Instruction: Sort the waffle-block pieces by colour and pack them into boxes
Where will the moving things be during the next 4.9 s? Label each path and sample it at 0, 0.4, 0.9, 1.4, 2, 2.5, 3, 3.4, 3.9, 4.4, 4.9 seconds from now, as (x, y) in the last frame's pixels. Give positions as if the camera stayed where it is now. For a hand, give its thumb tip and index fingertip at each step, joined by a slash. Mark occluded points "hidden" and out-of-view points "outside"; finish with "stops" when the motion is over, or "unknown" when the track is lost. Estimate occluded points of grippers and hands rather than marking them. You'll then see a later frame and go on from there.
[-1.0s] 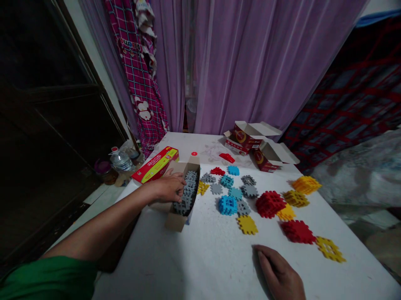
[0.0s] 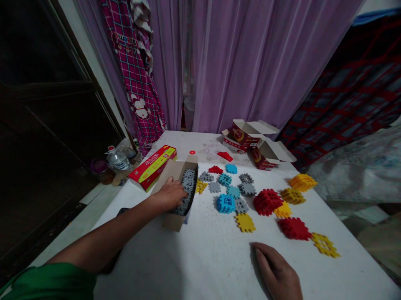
gray square waffle piece: (247, 188) (247, 188) (247, 188) (247, 188) (245, 182) (189, 170) (188, 174) (186, 182) stops
left hand: (181, 204)/(184, 201) (181, 207)/(182, 199) (186, 188)/(185, 189) (248, 197)/(246, 182) (243, 191)/(239, 178) (187, 177)/(188, 166) (185, 182)/(189, 170) (182, 193)/(186, 178) (181, 197)/(186, 182) (243, 210)/(244, 202) (240, 211)/(243, 209)
right hand: (258, 253)/(253, 247) (257, 253)/(253, 247) (258, 252)/(254, 247) (267, 246)/(260, 244) (264, 247)/(257, 245) (262, 249)/(256, 246) (261, 249)/(255, 245) (262, 249)/(256, 246) (261, 250)/(256, 246) (265, 247)/(258, 245) (266, 247)/(257, 246)

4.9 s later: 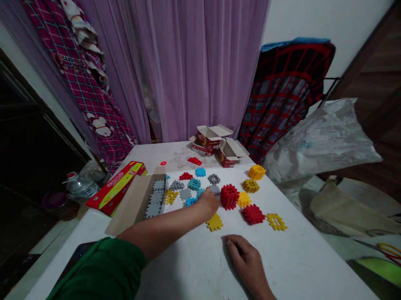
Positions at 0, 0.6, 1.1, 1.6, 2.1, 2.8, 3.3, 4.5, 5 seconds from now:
gray perforated waffle piece: (210, 208) (182, 182) (149, 218) (150, 221) (148, 225) hidden hidden hidden hidden
gray square waffle piece: (185, 194) (185, 194) (185, 194) (185, 194) (185, 194) (187, 194) (174, 180) hidden hidden
left hand: (210, 212)/(213, 210) (180, 191)/(184, 180) (142, 232)/(147, 218) (140, 235)/(151, 220) (145, 215)/(153, 211) (187, 202)/(184, 192) (174, 189)/(170, 178) (214, 196)/(210, 186) (216, 197)/(213, 185)

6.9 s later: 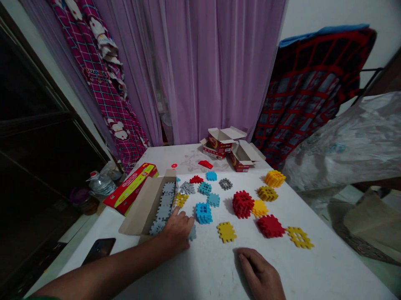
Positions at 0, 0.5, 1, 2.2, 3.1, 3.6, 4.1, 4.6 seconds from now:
gray square waffle piece: (191, 232) (189, 231) (189, 231) (189, 231) (191, 232) (177, 204) (169, 184) (168, 188)
dark gray openwork waffle piece: (226, 184) (226, 184) (229, 184) (165, 186) (165, 189) (165, 189) hidden hidden
left hand: (189, 245)/(192, 229) (227, 193)/(223, 182) (229, 190)/(227, 180) (163, 195)/(166, 184) (187, 243)/(191, 227) (177, 217)/(177, 202) (167, 189)/(168, 180) (164, 205)/(168, 189)

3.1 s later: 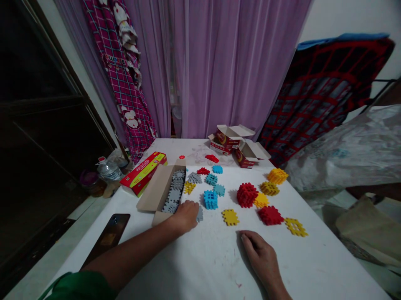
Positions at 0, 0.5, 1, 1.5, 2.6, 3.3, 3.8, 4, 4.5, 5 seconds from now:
gray square waffle piece: (198, 214) (188, 188) (179, 171) (179, 174) hidden hidden hidden hidden hidden hidden
gray gear-shaped waffle piece: (195, 178) (195, 178) (195, 178) (195, 178) (198, 176) (196, 176) (196, 176) (196, 174) (176, 184) (174, 188)
left hand: (195, 223)/(198, 211) (189, 198)/(188, 186) (178, 176)/(178, 168) (175, 189)/(178, 176) (196, 182)/(195, 176) (191, 179)/(196, 175) (193, 179)/(196, 173) (195, 175)/(198, 171) (176, 185)/(175, 182) (168, 193)/(172, 189)

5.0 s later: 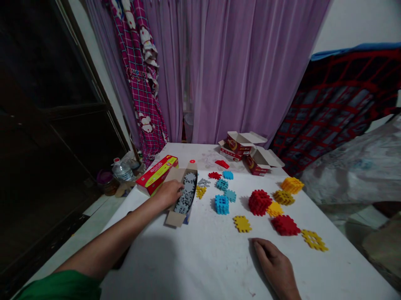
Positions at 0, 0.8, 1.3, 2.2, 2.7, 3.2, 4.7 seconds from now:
left hand: (181, 194)/(184, 190) (186, 192)/(185, 194) (193, 198)/(191, 197) (194, 193)/(191, 192) unknown

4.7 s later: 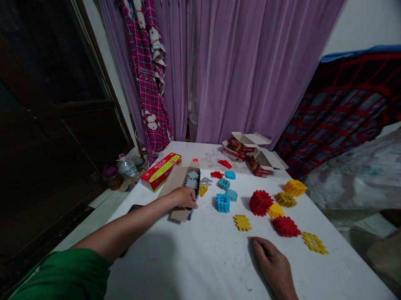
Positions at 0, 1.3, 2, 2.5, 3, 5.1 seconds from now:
left hand: (196, 208)/(194, 203) (189, 176)/(191, 177) (186, 199)/(193, 195) (190, 189)/(195, 188) (205, 180)/(208, 180) unknown

